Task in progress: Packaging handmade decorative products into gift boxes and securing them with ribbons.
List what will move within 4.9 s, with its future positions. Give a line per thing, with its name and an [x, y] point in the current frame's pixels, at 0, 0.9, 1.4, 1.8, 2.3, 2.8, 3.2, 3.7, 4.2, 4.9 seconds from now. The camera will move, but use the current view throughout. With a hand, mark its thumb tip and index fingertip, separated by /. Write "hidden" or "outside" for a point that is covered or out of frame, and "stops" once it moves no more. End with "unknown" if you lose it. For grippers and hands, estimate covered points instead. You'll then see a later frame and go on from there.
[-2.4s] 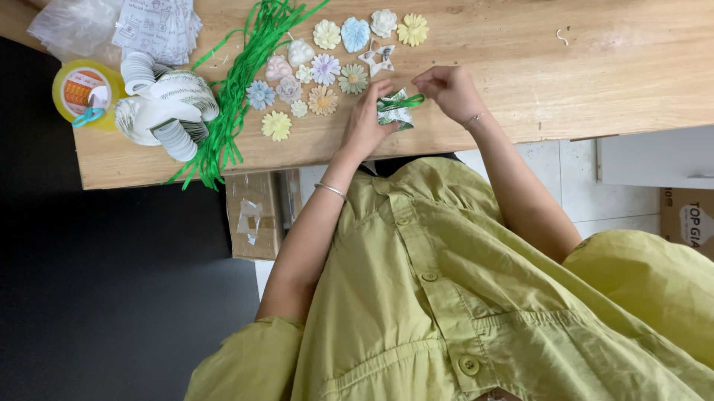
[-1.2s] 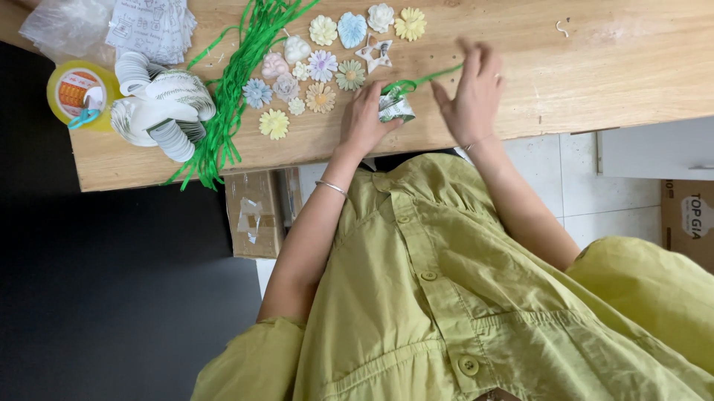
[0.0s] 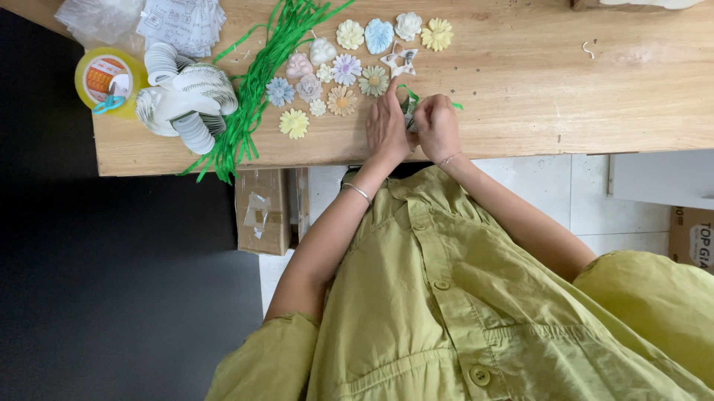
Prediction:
green and white leaf-print gift box: [411, 114] [393, 123] [393, 123] [400, 118] [404, 114] [415, 108] [410, 112] [406, 113] [404, 112] [411, 124]
green ribbon: [413, 96] [299, 91] [263, 57] hidden hidden hidden hidden hidden hidden hidden
left hand: [415, 128]/[393, 74] [263, 129]/[260, 135] [253, 125]/[221, 106] [412, 158]/[389, 99] [416, 136]/[397, 95] [415, 133]/[405, 84] [399, 141]/[400, 96] [398, 107]/[400, 100] [402, 108]/[401, 100] [371, 130]/[386, 106]
right hand: [418, 108]/[425, 108] [334, 53]/[336, 52] [298, 15]/outside [398, 111]/[404, 97] [410, 117]/[416, 103] [444, 93]/[446, 89] [440, 97]/[444, 93] [416, 107]/[420, 112] [415, 111]/[418, 101] [405, 149]/[422, 77]

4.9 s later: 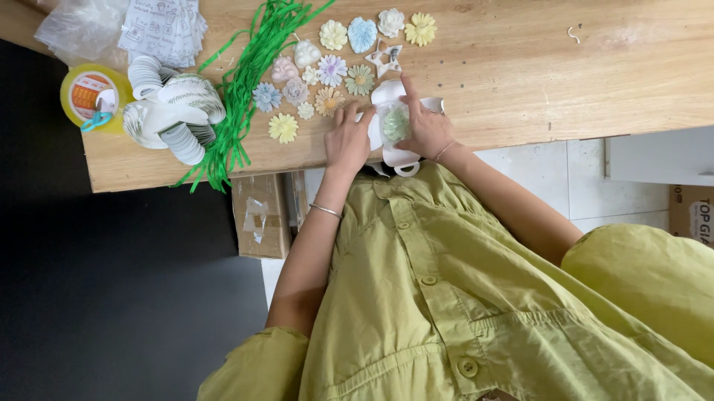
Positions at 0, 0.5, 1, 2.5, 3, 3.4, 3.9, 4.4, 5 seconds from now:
pale green molded ornament: [395, 123] [403, 98] [400, 102] [366, 110] [365, 95] [390, 96] [395, 101] [431, 65] [449, 51]
clear bag with printed slip: [393, 114] [405, 87] [395, 88] [381, 105] [377, 94] [398, 96] [398, 96] [337, 92] [323, 100]
left hand: [361, 134]/[374, 109] [379, 99]/[381, 95] [386, 101]/[382, 90] [372, 117]/[356, 92] [363, 98]/[339, 72] [384, 96]/[364, 67] [377, 92]/[368, 76] [312, 89]/[301, 83] [297, 100]/[288, 93]
right hand: [396, 151]/[406, 78] [389, 125]/[415, 74] [412, 99]/[426, 67] [421, 106]/[428, 98] [434, 85]/[426, 90] [423, 90]/[398, 78] [417, 95]/[403, 84] [459, 59]/[434, 51] [488, 40]/[444, 25]

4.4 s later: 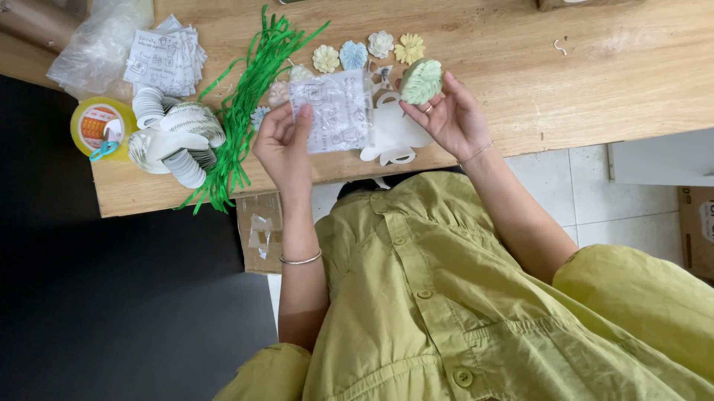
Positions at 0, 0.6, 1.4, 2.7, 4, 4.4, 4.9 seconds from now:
pale green molded ornament: [422, 81] [438, 68] [436, 48] [436, 69] [408, 84] stops
clear bag with printed slip: [331, 111] [319, 119] [321, 123] [315, 123] [349, 102] [346, 129] [182, 52]
left hand: [307, 110]/[296, 104] [293, 121]/[284, 114] [297, 122]/[289, 117] [292, 125]/[271, 115] [359, 141]/[290, 98] [298, 125]/[303, 138] [129, 35]/[101, 42]
right hand: [448, 75]/[424, 68] [475, 56]/[432, 44] [470, 41]/[420, 40] [477, 46]/[431, 56] [369, 101]/[371, 91] [327, 113]/[334, 112] [369, 78]/[371, 93]

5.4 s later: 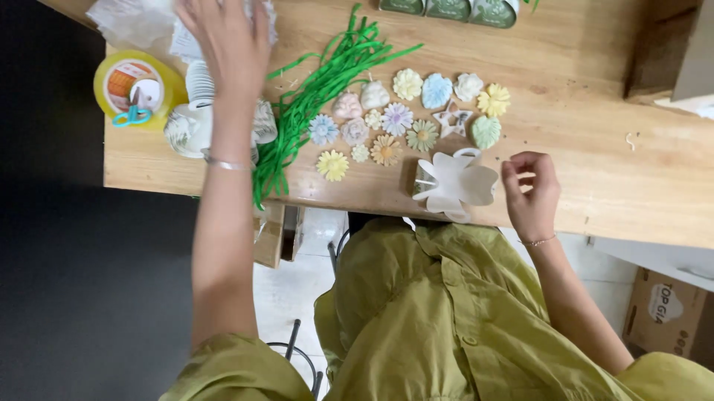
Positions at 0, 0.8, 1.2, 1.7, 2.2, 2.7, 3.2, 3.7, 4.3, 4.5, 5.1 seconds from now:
green and white leaf-print gift box: [452, 184] [462, 102] [191, 122] [207, 133] [218, 126] [234, 121] stops
clear bag with printed slip: [236, 19] [230, 33] stops
green and white leaf-print gift box: [494, 11] [494, 11] [494, 11] [494, 11] [494, 11] [494, 11] [499, 9] [514, 15] [451, 182] [448, 181] [442, 178]
green ribbon: outside outside outside outside outside outside outside [527, 0] [463, 174] [461, 179] [450, 164]
right hand: [506, 166]/[512, 165] [419, 146]/[418, 127] [225, 160]/[213, 142] [252, 134]/[253, 118] [251, 129]/[248, 119] [362, 137]/[351, 126] [517, 10]/outside [529, 19]/[533, 9] [462, 178]/[461, 170] [459, 183]/[457, 171] [452, 163]/[456, 157]

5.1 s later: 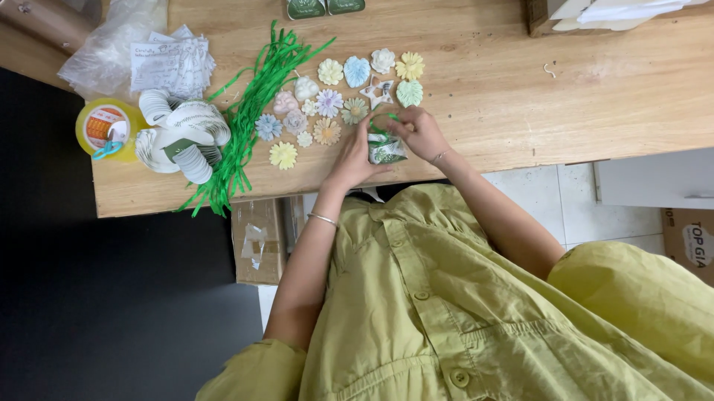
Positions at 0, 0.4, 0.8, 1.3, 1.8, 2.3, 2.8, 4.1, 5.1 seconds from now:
green and white leaf-print gift box: [385, 146] [392, 151] [396, 150] [406, 151] [390, 140] [379, 148] [379, 148] [378, 141] [379, 136]
green ribbon: [383, 128] [390, 124] [391, 121] [401, 123] [447, 116] [305, 124] [238, 92] hidden hidden
left hand: [392, 170]/[369, 113] [403, 156]/[388, 132] [409, 167]/[388, 141] [406, 150]/[392, 142] [404, 157]/[370, 109] [280, 150]/[285, 158] [220, 145]/[205, 139] [379, 131]/[372, 125] [378, 147]/[367, 129]
right hand: [387, 127]/[390, 123] [397, 137]/[400, 130] [399, 140]/[404, 134] [417, 112]/[417, 114] [450, 83]/[447, 89] [331, 98]/[328, 96] [268, 48]/[267, 30] [391, 131]/[395, 127] [392, 120]/[398, 115]

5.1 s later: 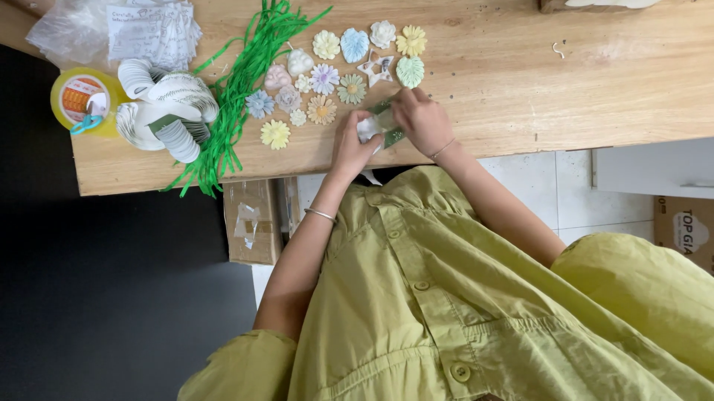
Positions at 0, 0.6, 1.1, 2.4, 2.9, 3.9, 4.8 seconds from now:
green and white leaf-print gift box: [382, 125] [394, 126] [392, 125] [389, 148] stops
pale yellow molded ornament: hidden [383, 121] [381, 123] [384, 147] [382, 125] [375, 124] [362, 113]
clear bag with printed slip: hidden [384, 130] [379, 129] [391, 139] [392, 123] [384, 122] [372, 113]
left hand: [380, 136]/[368, 116] [382, 158]/[366, 105] [382, 155]/[364, 103] [391, 158]/[382, 136] [381, 119]/[368, 102] [373, 114]/[359, 102] [359, 104]/[341, 93]
right hand: [395, 107]/[401, 102] [432, 104]/[434, 105] [383, 120]/[398, 111] [399, 126]/[396, 110] [406, 119]/[398, 103] [407, 119]/[412, 114] [417, 108]/[416, 95]

